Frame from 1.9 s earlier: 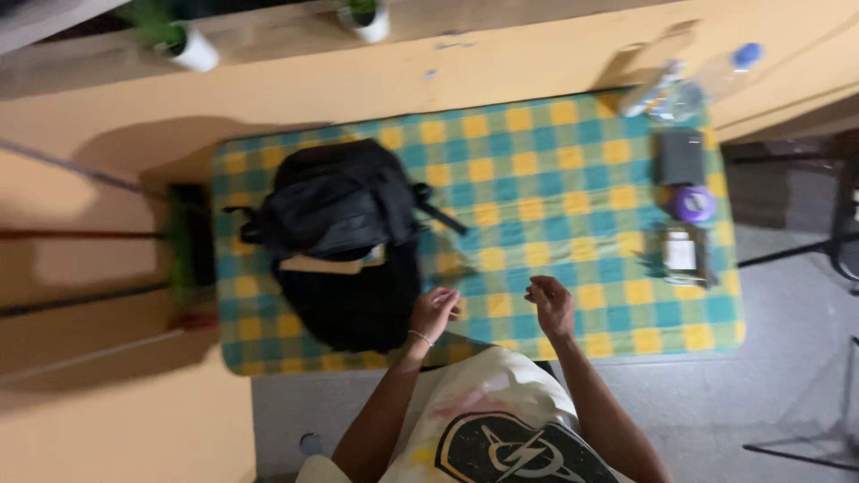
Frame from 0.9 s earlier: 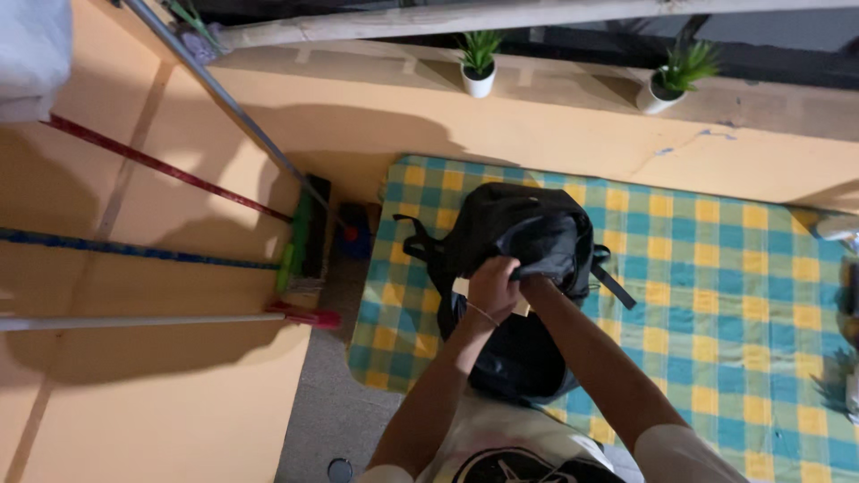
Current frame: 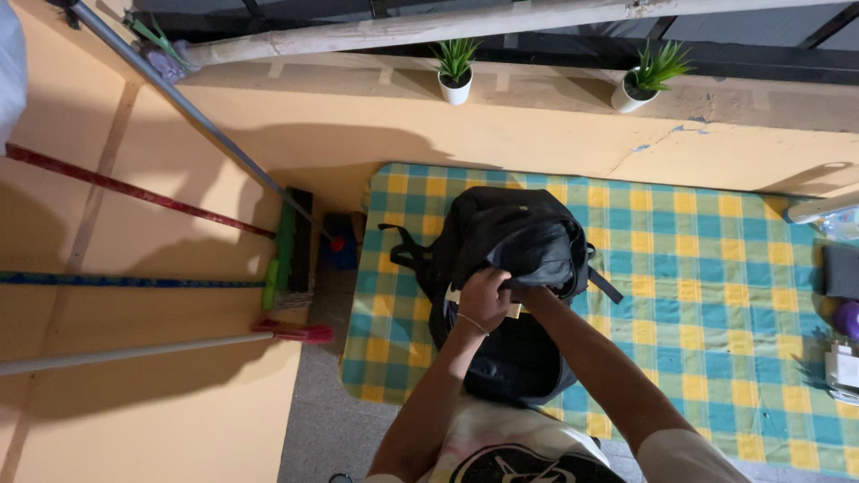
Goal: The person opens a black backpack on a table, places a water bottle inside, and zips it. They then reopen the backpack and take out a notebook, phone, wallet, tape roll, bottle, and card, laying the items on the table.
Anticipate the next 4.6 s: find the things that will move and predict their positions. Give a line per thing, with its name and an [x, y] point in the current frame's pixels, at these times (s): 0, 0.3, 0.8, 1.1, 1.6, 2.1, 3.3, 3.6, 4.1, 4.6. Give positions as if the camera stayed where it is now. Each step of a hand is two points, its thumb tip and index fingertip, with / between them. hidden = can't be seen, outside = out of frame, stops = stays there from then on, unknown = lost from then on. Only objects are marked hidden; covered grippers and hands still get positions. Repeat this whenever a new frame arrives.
blue card: hidden hidden hidden hidden hidden [537, 316] [781, 437] [820, 445] [858, 437] outside
left hand: [505, 287]/[506, 273] [502, 290]/[502, 276] [501, 278]/[501, 267] [502, 274]/[500, 263] [496, 269]/[494, 259] [494, 292]/[489, 278] [738, 416]/[730, 415] [776, 424]/[767, 417] [809, 426]/[802, 420] [822, 437]/[802, 417]
right hand: [490, 264]/[488, 257] [490, 276]/[487, 270] [502, 290]/[495, 284] [514, 292]/[497, 282] [514, 302]/[493, 284] [548, 338]/[537, 334] [784, 457]/[775, 451] [822, 461]/[813, 452] outside/[851, 441] [856, 441]/[856, 436]

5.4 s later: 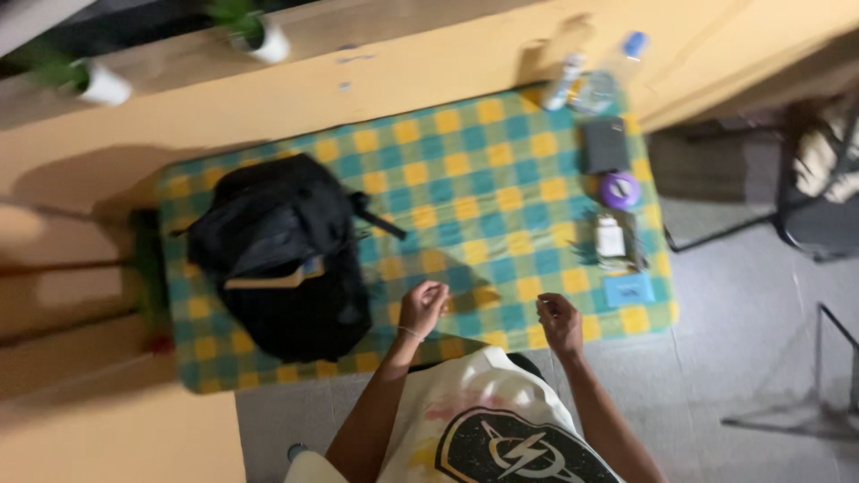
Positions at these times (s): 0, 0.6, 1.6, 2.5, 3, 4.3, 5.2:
pen with black cap: hidden hidden hidden [353, 282] [372, 299] [557, 221] [558, 165]
left hand: [448, 287]/[447, 289] [270, 267]/[244, 252] [289, 270]/[279, 264] [280, 287]/[270, 278] [332, 294]/[342, 293] [574, 263]/[563, 242] [599, 193]/[583, 186]
right hand: [539, 301]/[540, 297] [351, 298]/[352, 290] [273, 249]/[269, 235] [338, 284]/[337, 280] [381, 306]/[382, 299] [560, 247]/[556, 247] [569, 182]/[571, 180]

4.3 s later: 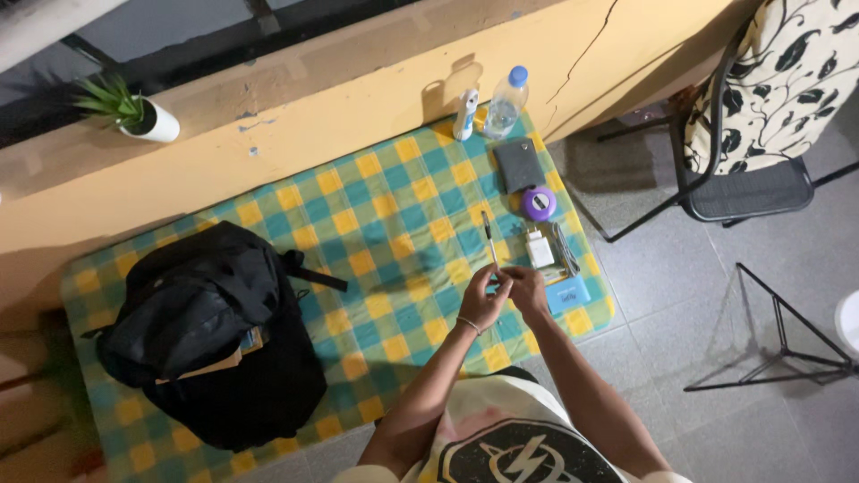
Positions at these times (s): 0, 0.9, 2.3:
pen with black cap: [490, 241] [481, 188] [490, 182]
left hand: [512, 281]/[499, 262] [521, 211]/[507, 205] [484, 300]/[474, 289]
right hand: [496, 267]/[494, 267] [493, 204]/[495, 201] [482, 283]/[482, 280]

